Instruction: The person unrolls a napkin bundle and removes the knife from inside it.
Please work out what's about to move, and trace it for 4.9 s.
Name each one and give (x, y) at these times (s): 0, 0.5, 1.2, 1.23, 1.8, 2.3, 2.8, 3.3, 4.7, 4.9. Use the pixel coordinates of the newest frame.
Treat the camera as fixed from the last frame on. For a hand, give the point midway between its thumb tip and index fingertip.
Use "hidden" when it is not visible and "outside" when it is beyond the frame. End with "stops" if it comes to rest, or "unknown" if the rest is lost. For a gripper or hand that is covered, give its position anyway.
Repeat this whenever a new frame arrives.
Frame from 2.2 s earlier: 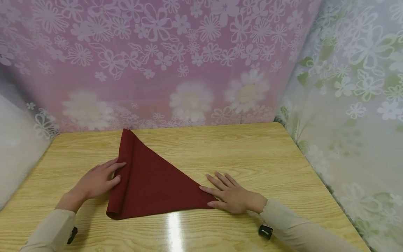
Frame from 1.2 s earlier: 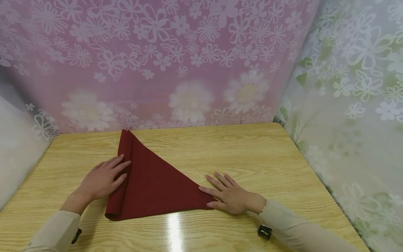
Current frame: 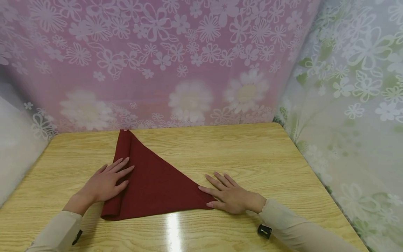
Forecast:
dark red cloth napkin: (149, 184) (149, 184) (147, 185) (147, 185) (146, 184) (145, 184) (146, 184) (152, 183) (183, 177) (183, 177)
left hand: (136, 174) (134, 174) (127, 175) (127, 175) (118, 174) (114, 175) (117, 175) (126, 174) unknown

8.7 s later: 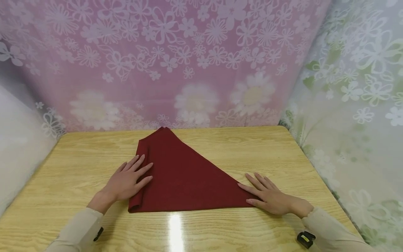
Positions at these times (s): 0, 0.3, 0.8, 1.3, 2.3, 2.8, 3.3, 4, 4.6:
dark red cloth napkin: (182, 178) (182, 177) (180, 178) (180, 178) (179, 178) (178, 178) (179, 177) (188, 175) (197, 174)

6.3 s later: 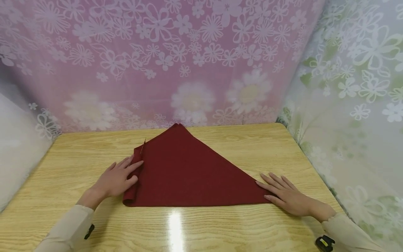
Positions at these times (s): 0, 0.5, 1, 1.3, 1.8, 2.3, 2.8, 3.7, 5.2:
gold knife: (143, 148) (137, 151) (137, 151) (137, 151) (137, 152) (136, 152) (134, 152) (131, 152) (126, 154)
left hand: (144, 168) (138, 170) (139, 172) (141, 171) (146, 173) (143, 172) (140, 172) (131, 170) (137, 175)

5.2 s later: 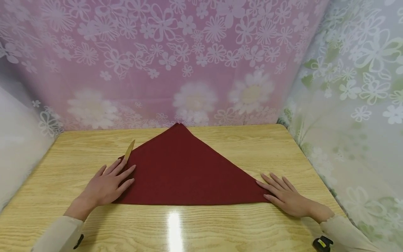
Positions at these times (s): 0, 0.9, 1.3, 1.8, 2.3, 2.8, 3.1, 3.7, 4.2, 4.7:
left hand: (139, 173) (132, 174) (129, 173) (124, 174) unknown

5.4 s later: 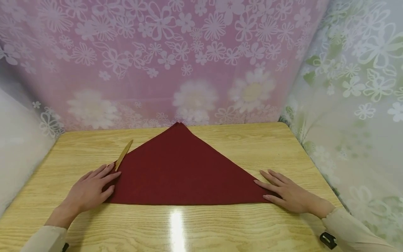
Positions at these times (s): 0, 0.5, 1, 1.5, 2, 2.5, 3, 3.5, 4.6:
gold knife: (123, 155) (119, 156) (114, 157) (113, 157) (112, 157) (112, 157) (112, 158) stops
left hand: (123, 178) (119, 179) (116, 179) (112, 179) (121, 180) (123, 183) (116, 183) (110, 182) (111, 184)

